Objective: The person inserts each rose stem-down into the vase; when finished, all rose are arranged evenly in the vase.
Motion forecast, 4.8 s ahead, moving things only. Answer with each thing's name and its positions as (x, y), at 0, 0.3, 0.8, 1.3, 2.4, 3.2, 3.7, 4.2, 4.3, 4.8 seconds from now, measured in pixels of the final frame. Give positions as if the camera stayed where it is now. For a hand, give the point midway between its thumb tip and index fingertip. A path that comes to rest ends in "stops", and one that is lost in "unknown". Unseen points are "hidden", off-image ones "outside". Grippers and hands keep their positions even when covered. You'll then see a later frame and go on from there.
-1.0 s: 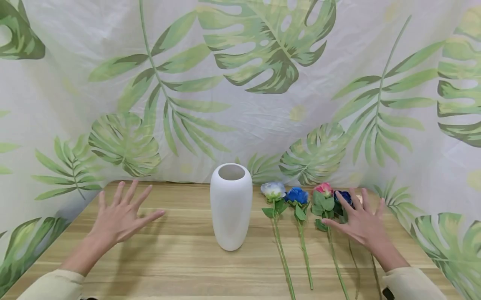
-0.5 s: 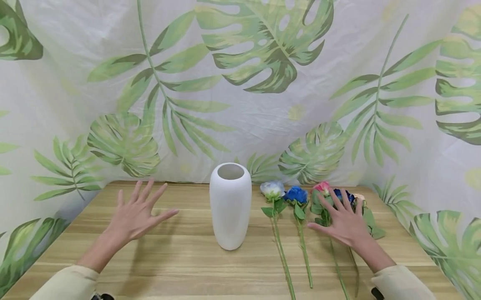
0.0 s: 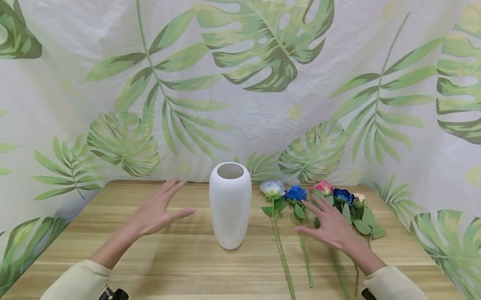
pale lavender-white rose: (275, 221) (275, 221) (275, 221) (275, 221) (272, 214) (277, 174) (281, 156) (293, 141) stops
left hand: (182, 193) (193, 189) (205, 178) (210, 177) stops
right hand: (290, 212) (283, 219) (277, 242) (275, 261) (268, 253) (268, 221) (268, 206) (268, 190) (268, 187) (269, 179)

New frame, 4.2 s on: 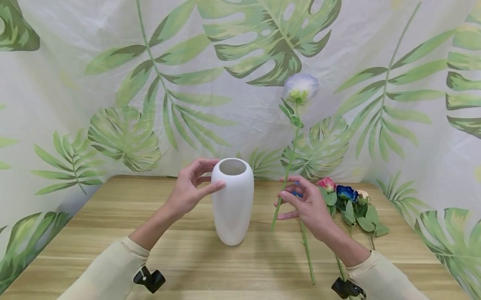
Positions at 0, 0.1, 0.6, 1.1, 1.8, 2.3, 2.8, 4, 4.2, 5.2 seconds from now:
pale lavender-white rose: (296, 137) (295, 137) (296, 135) (302, 127) (320, 114) (334, 104) (336, 106) (283, 92) (282, 93) (271, 97)
right hand: (271, 187) (271, 184) (272, 176) (272, 171) (275, 158) (273, 146) (269, 142) (250, 138) (249, 138) (243, 142)

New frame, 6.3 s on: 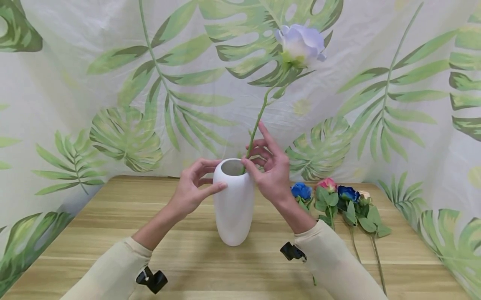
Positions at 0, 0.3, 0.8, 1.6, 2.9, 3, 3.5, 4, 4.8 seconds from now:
pale lavender-white rose: (265, 102) (256, 103) (255, 109) (250, 136) (247, 141) (247, 141) (244, 159) stops
right hand: (242, 143) (238, 145) (238, 141) (235, 147) (239, 147) (239, 147) (244, 154) (260, 163) (287, 215)

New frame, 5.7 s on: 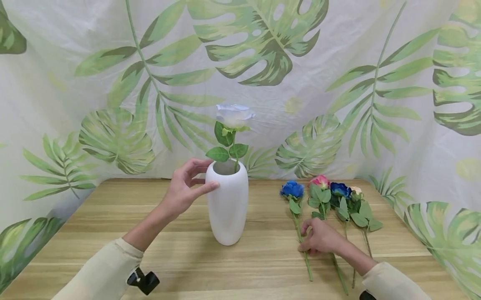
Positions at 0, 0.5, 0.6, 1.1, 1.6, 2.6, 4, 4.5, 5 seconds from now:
bright blue rose: (296, 215) (288, 210) (287, 208) (284, 198) (282, 179) (287, 158) (291, 146) (298, 129) (295, 118)
right hand: (290, 241) (286, 234) (284, 231) (278, 217) (277, 209) (276, 188) (273, 178) (274, 162) (270, 153)

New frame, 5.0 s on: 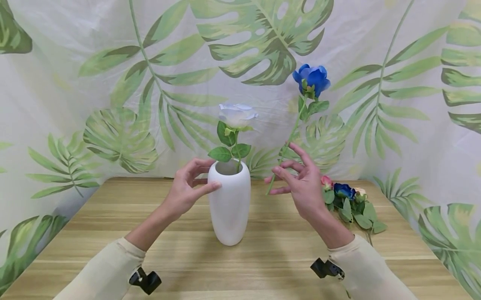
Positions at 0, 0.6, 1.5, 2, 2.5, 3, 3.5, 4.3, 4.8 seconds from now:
bright blue rose: (298, 119) (302, 114) (296, 108) (290, 105) (287, 105) (268, 104) (252, 106) (251, 113) (245, 116)
right hand: (273, 153) (269, 146) (259, 136) (251, 136) (248, 137) (242, 143) (236, 146) (232, 148) (237, 141)

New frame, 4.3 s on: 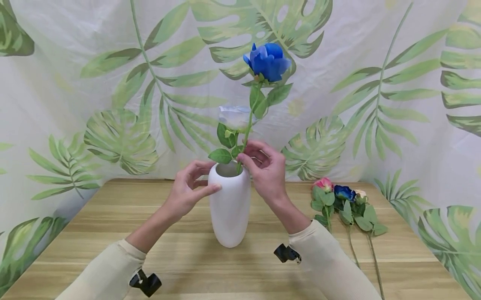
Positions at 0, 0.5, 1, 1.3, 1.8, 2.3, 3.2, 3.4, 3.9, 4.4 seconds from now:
bright blue rose: (251, 115) (246, 118) (245, 121) (247, 123) (248, 126) (243, 134) (244, 149) (244, 149) (238, 158) (233, 165)
right hand: (233, 150) (237, 143) (234, 148) (234, 150) (235, 149) (233, 155) (247, 150) (240, 148) (234, 161) (254, 168)

